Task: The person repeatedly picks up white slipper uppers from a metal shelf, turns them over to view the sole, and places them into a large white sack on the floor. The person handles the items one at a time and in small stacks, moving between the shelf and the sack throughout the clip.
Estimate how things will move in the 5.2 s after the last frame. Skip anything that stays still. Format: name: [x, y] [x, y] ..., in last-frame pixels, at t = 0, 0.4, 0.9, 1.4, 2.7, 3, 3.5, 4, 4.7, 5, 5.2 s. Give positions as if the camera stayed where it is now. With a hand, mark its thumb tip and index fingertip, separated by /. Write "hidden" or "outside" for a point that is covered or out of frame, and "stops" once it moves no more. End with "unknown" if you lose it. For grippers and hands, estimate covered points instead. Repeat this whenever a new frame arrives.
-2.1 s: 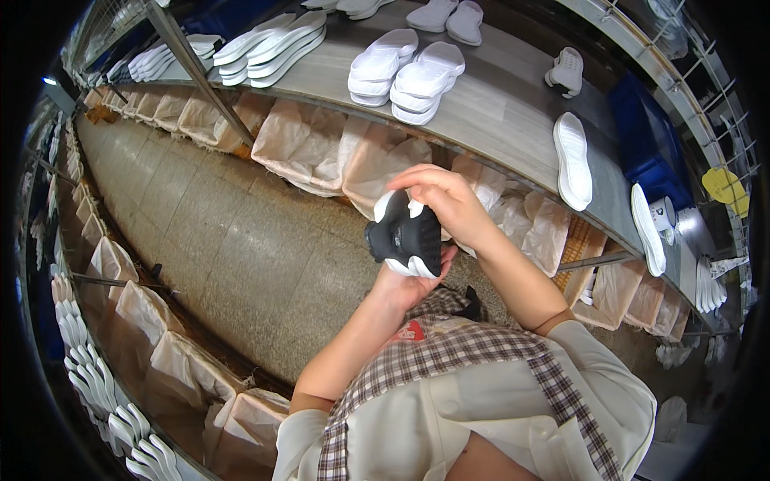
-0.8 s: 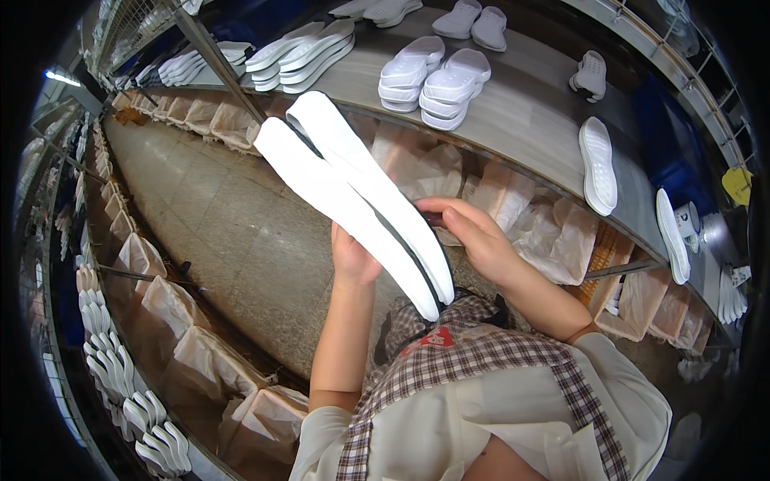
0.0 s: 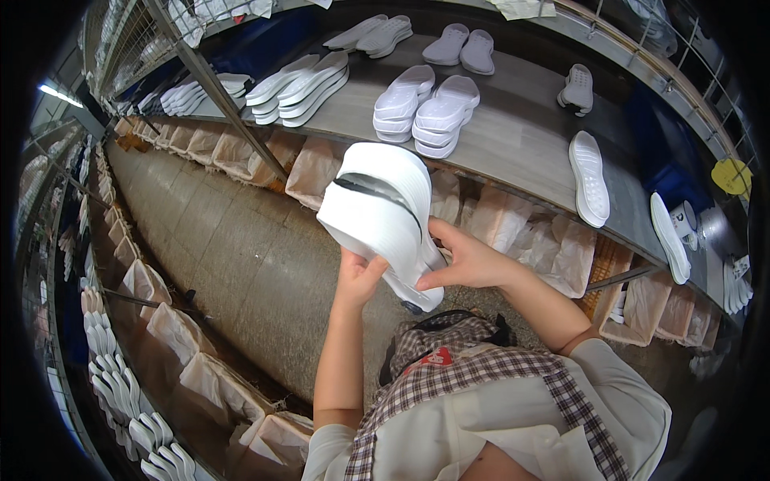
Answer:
white sole with black tread: [375, 237] [379, 248] [389, 261] [372, 251] [369, 259] [371, 256] [371, 256] [349, 265] hidden hidden hidden
white sole with black tread: [397, 180] [399, 197] [428, 254] [406, 228] [394, 238] [393, 238] [395, 239] [380, 249] [374, 255] [379, 253] [387, 240]
left hand: [385, 253]/[366, 216] [386, 251]/[377, 220] [383, 239]/[365, 219] [367, 241]/[341, 221] [365, 254]/[346, 224] [375, 252]/[349, 225] [373, 250]/[354, 223] [372, 246]/[397, 232] [382, 242]/[410, 223] [385, 243]/[403, 224] [387, 239]/[411, 226]
right hand: [419, 288]/[407, 228] [421, 287]/[408, 224] [445, 220]/[417, 223] [442, 255]/[415, 232] [443, 295]/[418, 253] [447, 298]/[420, 258] [443, 297]/[420, 257] [417, 320]/[402, 274] [452, 312]/[448, 276] [438, 347]/[449, 279] [433, 341]/[435, 276]

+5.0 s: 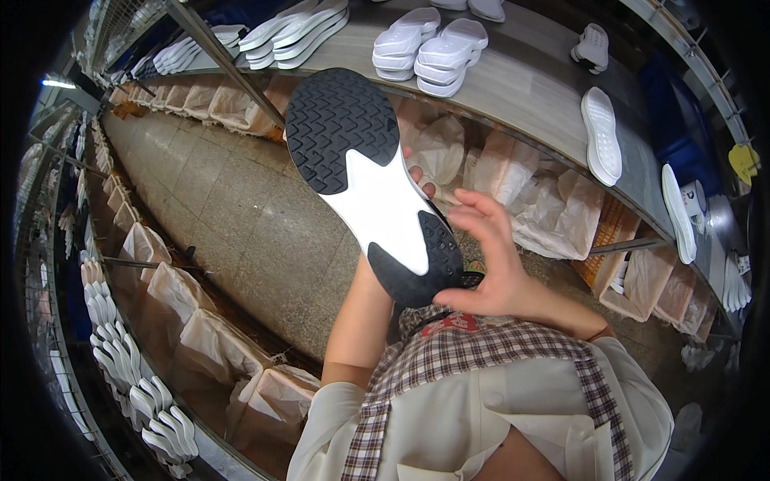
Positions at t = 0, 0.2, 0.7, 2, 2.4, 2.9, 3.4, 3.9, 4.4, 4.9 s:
white sole with black tread: hidden hidden [362, 185] hidden [396, 162] [611, 169] [647, 151] [640, 148] stops
white sole with black tread: [375, 192] [385, 179] [508, 124] [411, 172] [437, 160] [552, 233] [625, 181] [625, 169] stops
white sole with black tread: [592, 44] [592, 44] [592, 44] [592, 44] [592, 44] [592, 44] [592, 44] [592, 44] [592, 49] [451, 154]
white sole with black tread: [587, 60] [587, 60] [587, 60] [587, 60] [587, 60] [587, 60] [587, 60] [587, 60] [596, 58] [432, 104]
left hand: [381, 179]/[402, 160] [384, 176]/[411, 164] [355, 168]/[399, 144] [404, 155]/[440, 138] [430, 144]/[451, 134] [570, 193]/[565, 150] [546, 189]/[544, 166] [465, 235]/[462, 208] [460, 251]/[448, 228] [437, 157]/[421, 149]
right hand: [436, 295]/[451, 217] [431, 289]/[435, 214] [575, 205]/[535, 158] [510, 255]/[494, 210] [532, 224]/[527, 186] [609, 209]/[606, 176] [650, 163]/[637, 153] [617, 67]/[616, 69] [606, 52]/[596, 53] [527, 198]/[505, 138]

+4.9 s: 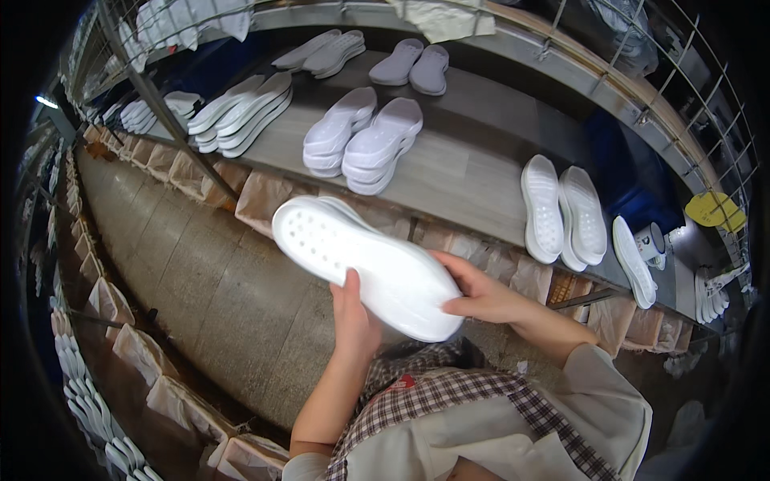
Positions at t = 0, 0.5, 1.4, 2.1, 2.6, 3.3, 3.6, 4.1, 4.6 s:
white sole with black tread: [367, 269] [322, 315] [291, 309] [256, 317] [255, 314] [286, 306] [301, 307] [310, 314] [280, 309]
white sole with black tread: [351, 214] [356, 310] [322, 276] [279, 276] [284, 275] [311, 238] [324, 241] [335, 252] [311, 272]
left hand: [356, 271]/[346, 255] [335, 301]/[359, 291] [280, 294]/[308, 272] [266, 304]/[285, 268] [269, 305]/[286, 272] [305, 320]/[292, 283] [306, 320]/[293, 286] [305, 314]/[277, 270] [274, 298]/[278, 268]
right hand: [440, 313]/[423, 247] [333, 285]/[311, 270] [335, 274]/[319, 257] [338, 309]/[308, 289] [344, 311]/[313, 292] [347, 344]/[331, 273] [354, 340]/[334, 267] [352, 338]/[334, 263] [356, 293]/[329, 276]

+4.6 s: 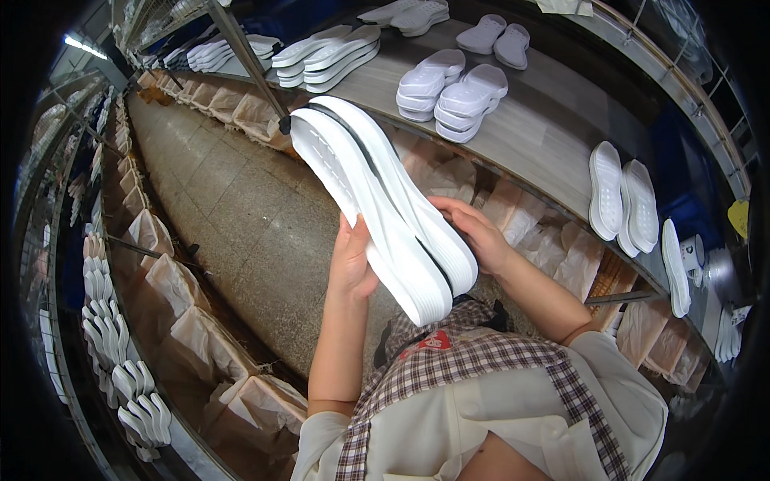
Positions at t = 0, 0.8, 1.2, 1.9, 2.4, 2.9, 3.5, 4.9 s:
white sole with black tread: [367, 222] [349, 235] [347, 234] [356, 263] [363, 284] [338, 218] [388, 199] [624, 183]
white sole with black tread: [402, 195] [381, 207] [379, 205] [353, 223] [353, 218] [476, 149] [469, 177] [613, 192]
left hand: [363, 212]/[365, 190] [365, 216]/[389, 197] [366, 220]/[382, 206] [353, 207]/[379, 186] [369, 208]/[404, 204] [335, 206]/[356, 180] [420, 183]/[426, 168] [432, 249]/[439, 241]
right hand: [448, 216]/[420, 200] [434, 287]/[414, 221] [425, 295]/[412, 224] [463, 277]/[439, 205] [408, 314]/[414, 232] [542, 211]/[497, 185] [509, 244]/[498, 216] [634, 253]/[619, 247]

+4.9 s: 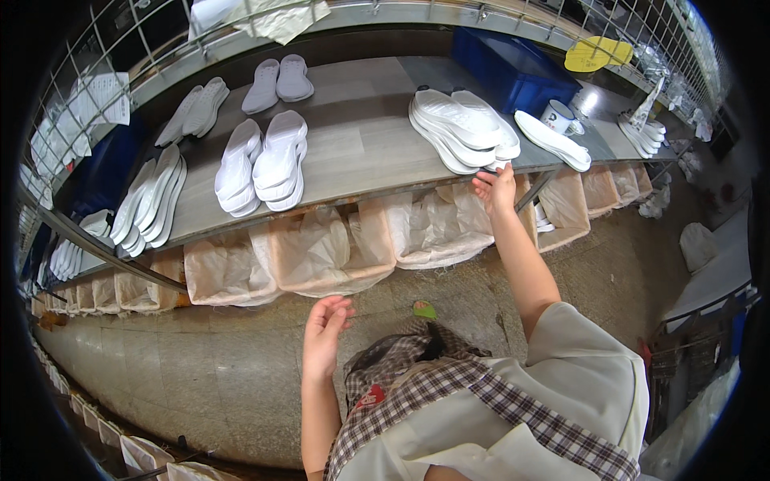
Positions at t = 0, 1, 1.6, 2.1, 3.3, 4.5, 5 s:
stack of pale lavender soles: [278, 83] [278, 83] [247, 100] [222, 115] [136, 343] [119, 340] [122, 341]
left hand: [340, 310]/[340, 298] [287, 346]/[275, 340] [284, 330]/[274, 325] [229, 304]/[210, 288] [140, 348]/[153, 323] [130, 358]/[133, 329] [133, 358]/[137, 329]
right hand: [506, 164]/[490, 170] [313, 74]/[315, 75] [280, 81]/[278, 84] [265, 101]/[256, 113] [130, 327]/[138, 321] [147, 360]/[135, 313] [152, 365]/[139, 311]

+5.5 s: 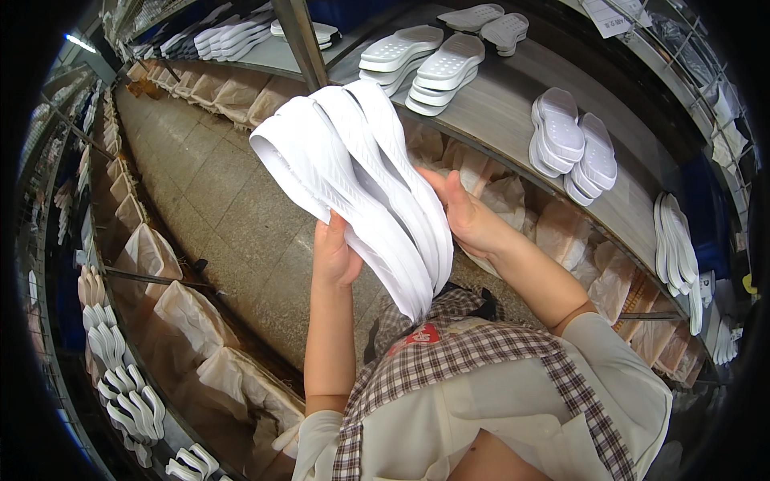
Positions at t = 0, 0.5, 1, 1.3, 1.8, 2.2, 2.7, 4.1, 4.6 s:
stack of pale lavender soles: [363, 192] [368, 185] [380, 187] [383, 188] [382, 210] [388, 212] [390, 213] [337, 250] [379, 225]
left hand: [335, 208]/[351, 180] [352, 221]/[351, 188] [381, 242]/[366, 201] [375, 224]/[369, 193] [344, 207]/[363, 190] [345, 206]/[366, 187] [351, 205]/[373, 188] [322, 236]/[356, 198] [327, 233]/[367, 204]
right hand: [459, 168]/[393, 169] [415, 221]/[408, 176] [426, 245]/[419, 177] [426, 243]/[420, 172] [438, 198]/[425, 196] [446, 198]/[431, 201] [453, 202]/[431, 199] [493, 178]/[431, 169] [458, 222]/[414, 214]

